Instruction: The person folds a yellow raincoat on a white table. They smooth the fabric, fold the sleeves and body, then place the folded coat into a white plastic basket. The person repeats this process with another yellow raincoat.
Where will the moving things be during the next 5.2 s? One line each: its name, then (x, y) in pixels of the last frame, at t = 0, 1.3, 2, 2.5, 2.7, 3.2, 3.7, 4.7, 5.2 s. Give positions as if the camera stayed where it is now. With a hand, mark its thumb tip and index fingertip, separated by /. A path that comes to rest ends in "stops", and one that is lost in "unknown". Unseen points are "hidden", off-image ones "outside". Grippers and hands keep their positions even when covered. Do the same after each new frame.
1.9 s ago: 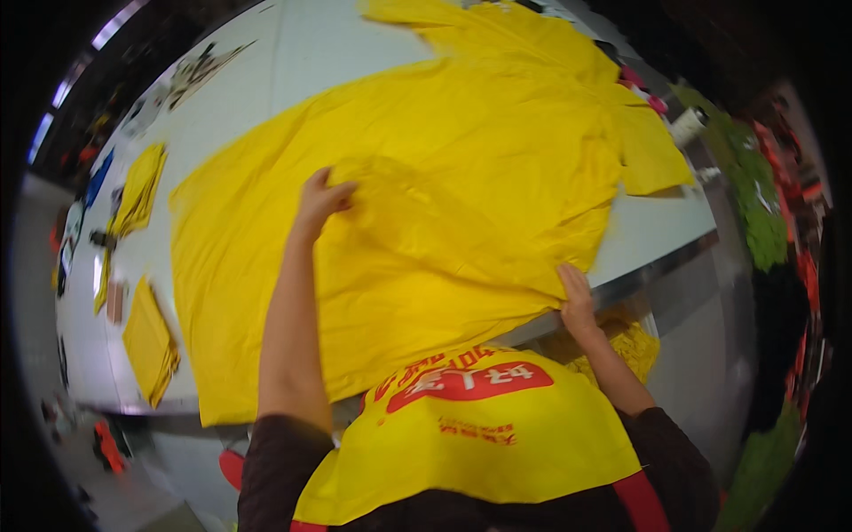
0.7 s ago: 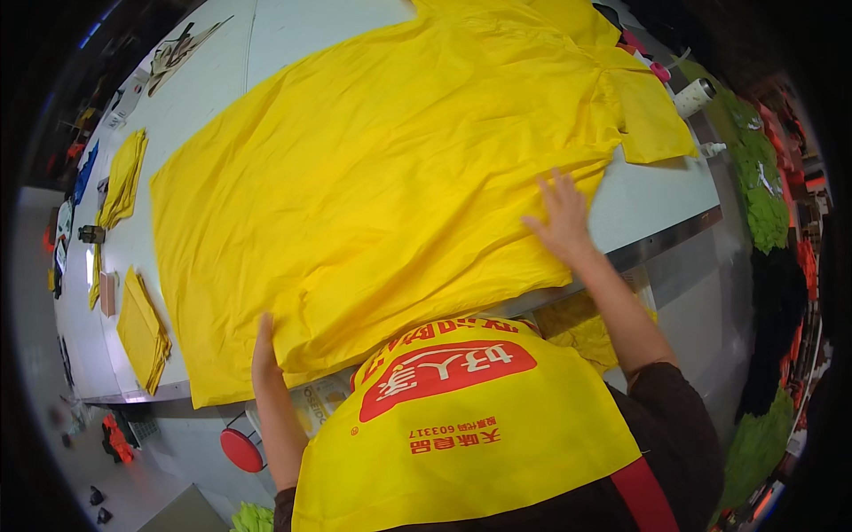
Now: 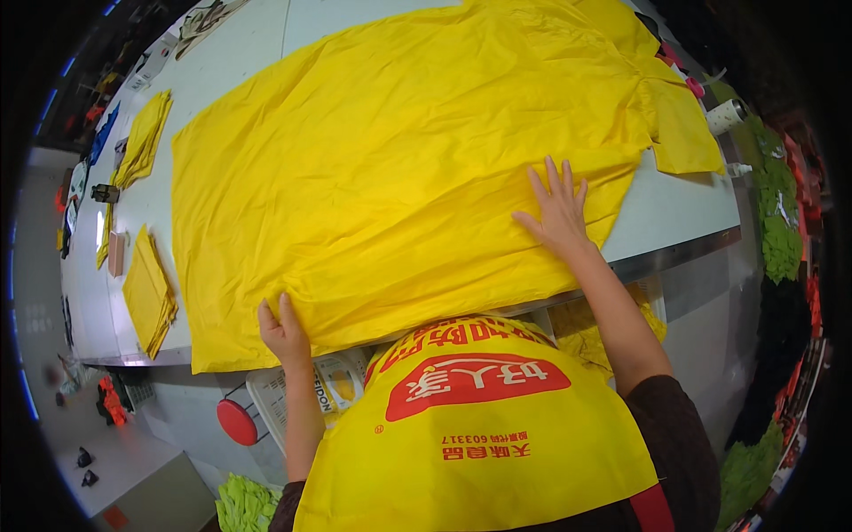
yellow raincoat: (413, 180) (389, 173) (383, 166) (401, 158) (405, 163) (420, 167) (402, 131) (428, 150) (412, 156)
left hand: (290, 296)/(285, 293) (271, 366)/(268, 355) (205, 267)/(202, 264) (305, 263)/(279, 243) (302, 265)/(278, 248) (472, 86)/(458, 61) (501, 82)/(479, 50) (463, 6)/outside (214, 112)/(207, 111)
right hand: (520, 215)/(538, 171) (598, 248)/(588, 236) (561, 139)/(565, 137) (507, 205)/(515, 165) (508, 213)/(517, 179) outside outside (516, 93)/(524, 64) (516, 89)/(527, 62)

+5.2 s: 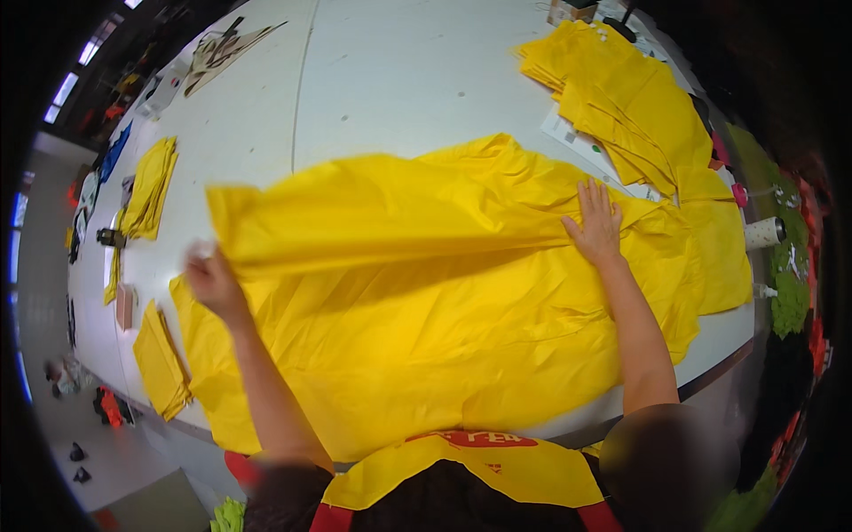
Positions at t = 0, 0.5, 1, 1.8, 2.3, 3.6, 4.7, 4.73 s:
yellow raincoat: (446, 299) (407, 308) (420, 305) (413, 301) (396, 304) (369, 368) (352, 383) (352, 387)
left hand: (218, 241)/(210, 235) (263, 304)/(267, 319) (259, 289)/(265, 284) (255, 269)/(248, 256) (231, 271)/(232, 257) (221, 426)/(218, 416) (209, 411)/(208, 397) (216, 413)/(214, 399)
right hand: (567, 218)/(585, 184) (545, 208)/(558, 178) (527, 170)/(506, 151) (503, 197)/(501, 166) (545, 157)/(538, 146) (475, 426)/(470, 394) (269, 468)/(260, 434) (270, 470)/(259, 436)

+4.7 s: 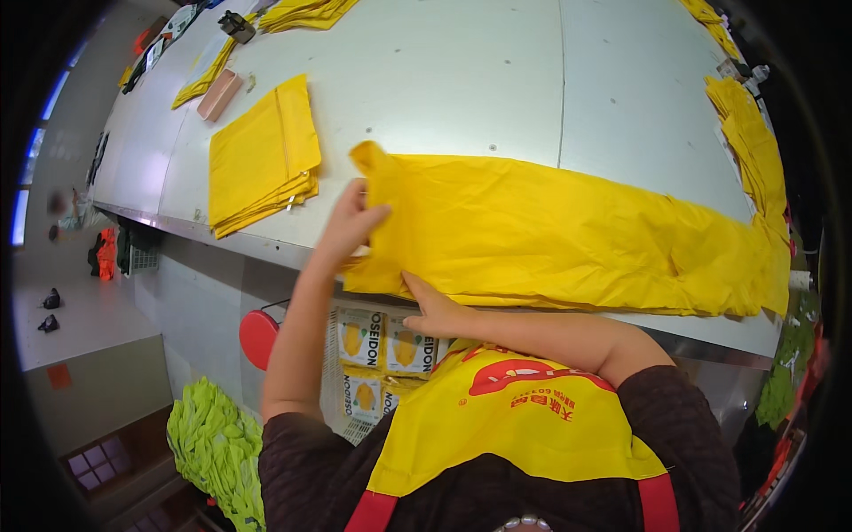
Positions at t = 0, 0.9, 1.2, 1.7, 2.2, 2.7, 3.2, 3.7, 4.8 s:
yellow raincoat: (552, 239) (594, 239) (621, 248) (644, 232) (612, 236) (656, 237) hidden hidden (612, 218)
left hand: (385, 209)/(382, 193) (433, 258)/(409, 237) (451, 261)/(444, 238) (558, 260)/(555, 225) unknown
right hand: (404, 320)/(404, 269) (434, 202)/(445, 186) (423, 227)/(429, 227) (535, 68)/(499, 24) (690, 257)/(687, 242) (695, 257)/(705, 242) (677, 267)/(682, 255) (725, 253)/(729, 250) (659, 272)/(661, 259)

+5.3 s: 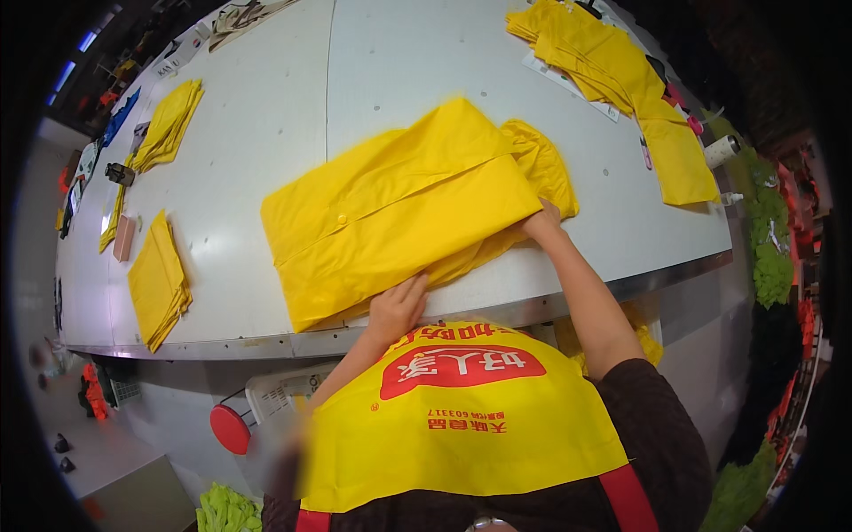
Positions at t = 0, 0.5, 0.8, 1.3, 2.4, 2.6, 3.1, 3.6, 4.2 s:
yellow raincoat: (413, 213) (406, 213) (411, 214) (417, 215) (422, 221) (422, 217) (432, 199) (488, 185) (480, 190)
left hand: (428, 298)/(424, 274) (470, 277)/(465, 241) (468, 276)/(462, 245) (464, 290)/(457, 268) (346, 234)/(305, 216) (321, 241)/(294, 240) (350, 164)/(357, 151) (500, 204)/(481, 161) (490, 219)/(474, 173)
right hand: (508, 221)/(520, 204) (517, 141)/(521, 141) (511, 155)/(509, 156) (530, 158)/(542, 157) (458, 170)/(476, 138) (468, 157)/(484, 131) (422, 199)/(412, 191) (467, 187)/(451, 179) (561, 179)/(564, 179)

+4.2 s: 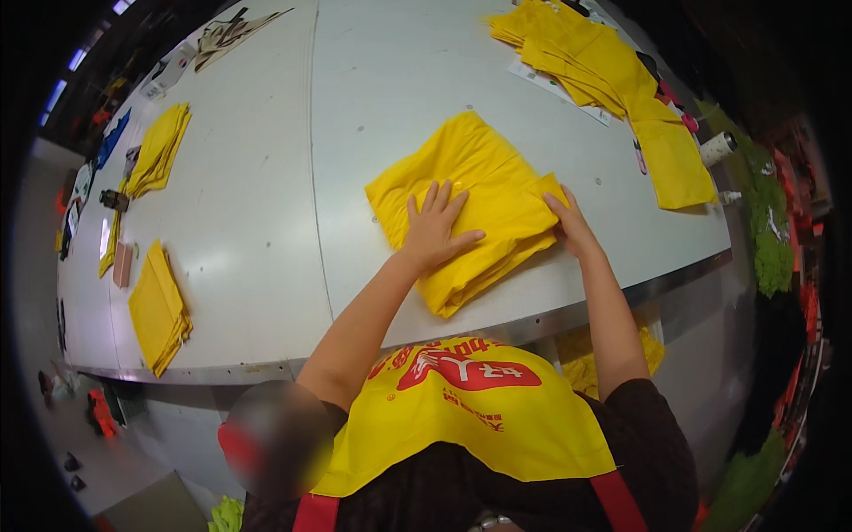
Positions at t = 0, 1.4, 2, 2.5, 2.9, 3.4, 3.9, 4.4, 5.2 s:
yellow raincoat: (469, 210) (424, 269) (446, 280) (435, 295) (543, 256) (574, 250) (559, 250) (464, 269) (465, 277)
yellow zip pouch with clear front: (157, 307) (157, 307) (157, 307) (157, 307) (157, 306) (288, 260) (384, 243) (351, 227) (381, 175)
left hand: (479, 241)/(462, 194) (413, 318)/(422, 303) (428, 317)/(426, 299) (432, 301)/(434, 278) (192, 289)/(182, 286) (361, 287)/(358, 283) (409, 285)/(403, 277) (381, 260)/(382, 261) (371, 262)/(369, 258)
right hand: (552, 195)/(555, 192) (433, 240)/(439, 218) (437, 263)/(434, 253) (443, 312)/(430, 242) (544, 234)/(539, 223) (588, 229)/(574, 233) (569, 231)/(563, 221) (489, 282)/(469, 243) (469, 274)/(465, 243)

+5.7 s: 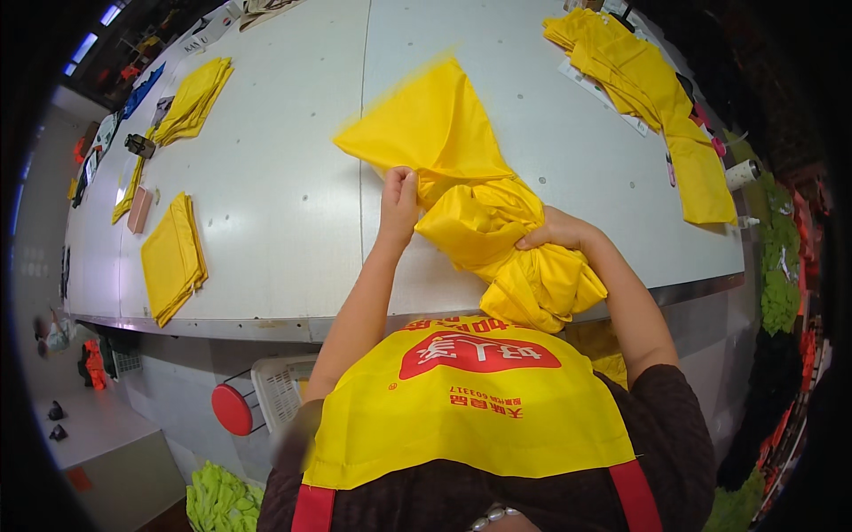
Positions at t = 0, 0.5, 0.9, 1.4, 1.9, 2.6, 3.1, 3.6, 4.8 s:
yellow raincoat: (509, 250) (509, 248) (510, 244) (505, 242) (509, 256) (509, 241) (492, 206) (502, 206) (526, 216)
yellow zip pouch with clear front: (426, 133) (407, 150) (422, 146) (467, 129) (493, 176) (479, 173) (476, 162) (487, 163) (474, 156)
left hand: (412, 176)/(415, 177) (463, 209)/(460, 201) (449, 255)/(457, 235) (460, 260)/(450, 236) (427, 293)/(437, 263) (467, 302)/(465, 289) (480, 249)/(484, 266) (499, 234)/(486, 231) (509, 192)/(495, 189)
right hand: (521, 244)/(505, 211) (504, 239)/(504, 210) (495, 224)/(491, 197) (505, 194)/(488, 175) (507, 172)/(505, 154) (509, 157)/(518, 135) (506, 189)/(503, 175) (519, 203)/(518, 201) (456, 192)/(460, 174)

